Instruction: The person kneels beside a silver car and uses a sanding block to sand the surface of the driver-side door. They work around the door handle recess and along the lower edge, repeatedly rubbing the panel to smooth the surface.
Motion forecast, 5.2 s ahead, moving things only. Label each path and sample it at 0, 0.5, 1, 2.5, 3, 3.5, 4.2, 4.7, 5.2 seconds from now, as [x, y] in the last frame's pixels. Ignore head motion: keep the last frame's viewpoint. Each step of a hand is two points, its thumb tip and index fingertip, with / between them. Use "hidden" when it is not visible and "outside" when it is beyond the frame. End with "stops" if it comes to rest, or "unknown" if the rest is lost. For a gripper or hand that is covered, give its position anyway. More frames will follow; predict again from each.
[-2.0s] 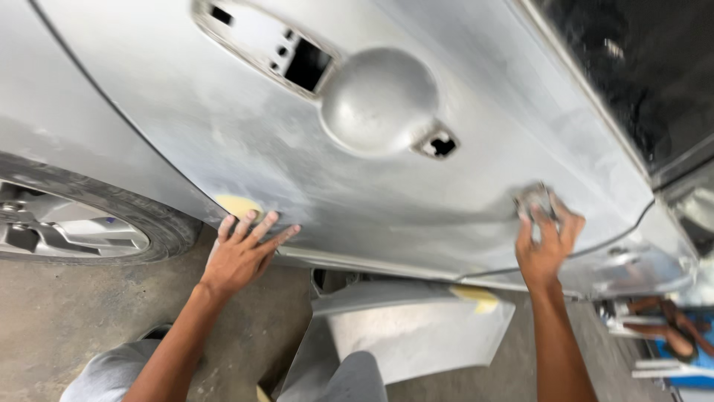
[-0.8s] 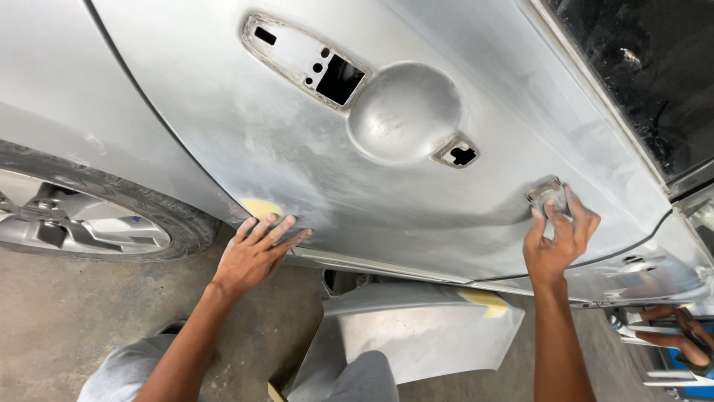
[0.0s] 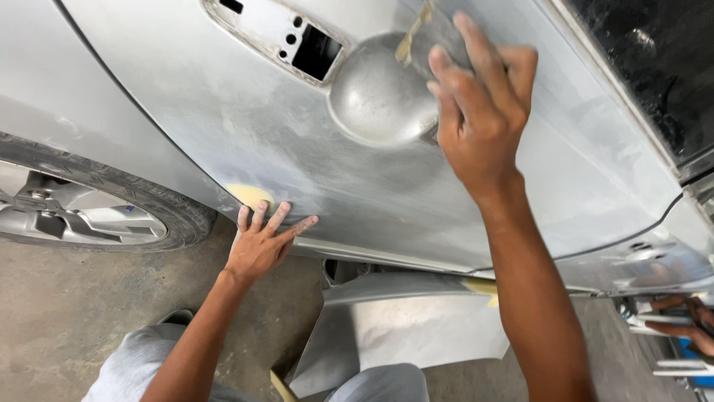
gray sandpaper-wrapped sanding block: [435, 47] [456, 60] [527, 111] [532, 170] [526, 142] [493, 111] [574, 188] [566, 169] [550, 156]
right hand: [446, 97]/[445, 85] [462, 101]/[461, 89] [518, 128]/[523, 115] [523, 172]/[531, 163] [507, 154]/[530, 149] [469, 144]/[489, 137] [563, 170]/[582, 174] [546, 165]/[572, 164] [529, 161]/[552, 159]

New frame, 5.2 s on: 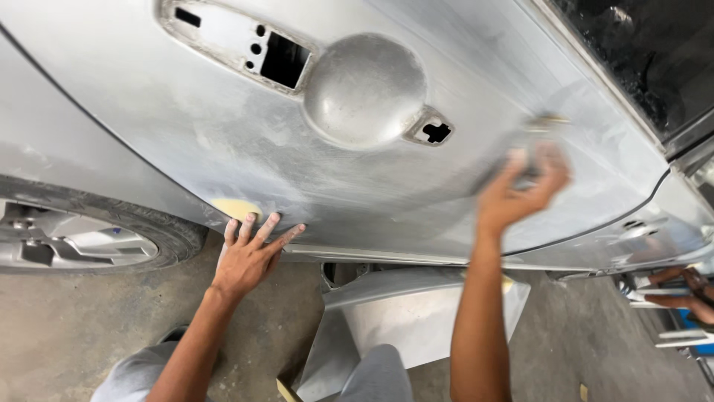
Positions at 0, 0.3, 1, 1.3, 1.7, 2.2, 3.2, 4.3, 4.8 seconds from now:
gray sandpaper-wrapped sanding block: [538, 143] [472, 144] [345, 167] [548, 169] [495, 154] [453, 156] [367, 158] [381, 161] [398, 167]
right hand: [516, 150]/[540, 146] [450, 162]/[468, 155] [359, 186]/[362, 190] [523, 165]/[546, 163] [478, 169]/[502, 163] [435, 170]/[444, 165] [380, 175]/[381, 175] [383, 185]/[386, 184] [390, 188]/[399, 184]

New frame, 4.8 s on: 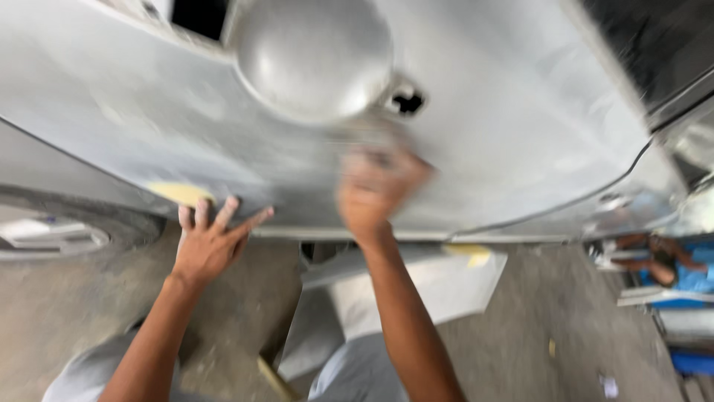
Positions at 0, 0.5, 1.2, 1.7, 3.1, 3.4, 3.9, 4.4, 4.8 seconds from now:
gray sandpaper-wrapped sanding block: [373, 141] [462, 147] [236, 89] [238, 93] [291, 310] [285, 308] [245, 202] [204, 58] outside
left hand: [242, 230]/[267, 212] [256, 230]/[279, 210] [262, 232]/[292, 211] [273, 227]/[302, 212] [291, 304]/[276, 309] [289, 319]/[268, 309] [247, 209]/[245, 190] [199, 69]/[207, 60] outside
right hand: [365, 163]/[374, 159] [438, 159]/[458, 157] [284, 128]/[267, 131] [288, 131]/[273, 134] [308, 307]/[290, 300] [302, 302]/[285, 295] [282, 304]/[272, 304] [244, 341]/[241, 327] [260, 363]/[258, 344]

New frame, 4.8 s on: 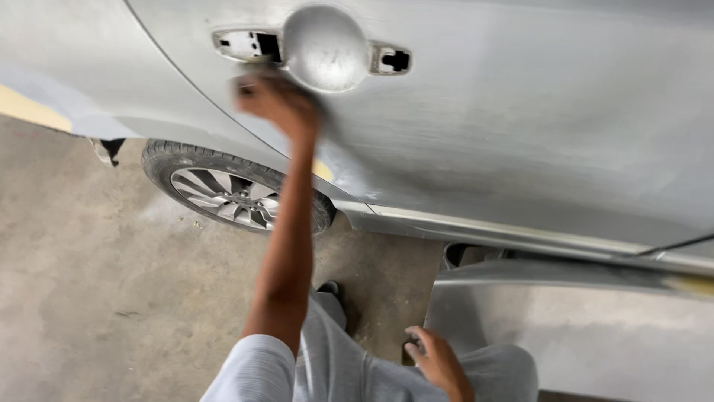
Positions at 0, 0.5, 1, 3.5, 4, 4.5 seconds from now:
gray sandpaper-wrapped sanding block: [257, 76] [252, 90] [243, 95] hidden [279, 93] [317, 105]
left hand: [280, 86]/[270, 76] [279, 98]/[247, 94] [279, 97]/[263, 80] unknown
right hand: [405, 345]/[407, 330] [425, 337]/[428, 322] [564, 51]/outside [595, 95]/[583, 108] [599, 97]/[587, 104] [553, 80]/[595, 43]

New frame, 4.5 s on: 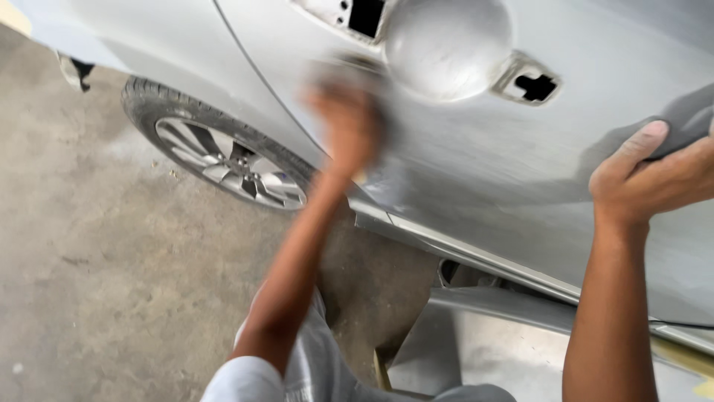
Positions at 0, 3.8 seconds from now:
gray sandpaper-wrapped sanding block: [353, 76] [367, 86]
left hand: [365, 98]/[375, 81] [345, 109]/[351, 88]
right hand: [647, 129]/outside [604, 132]/[631, 110]

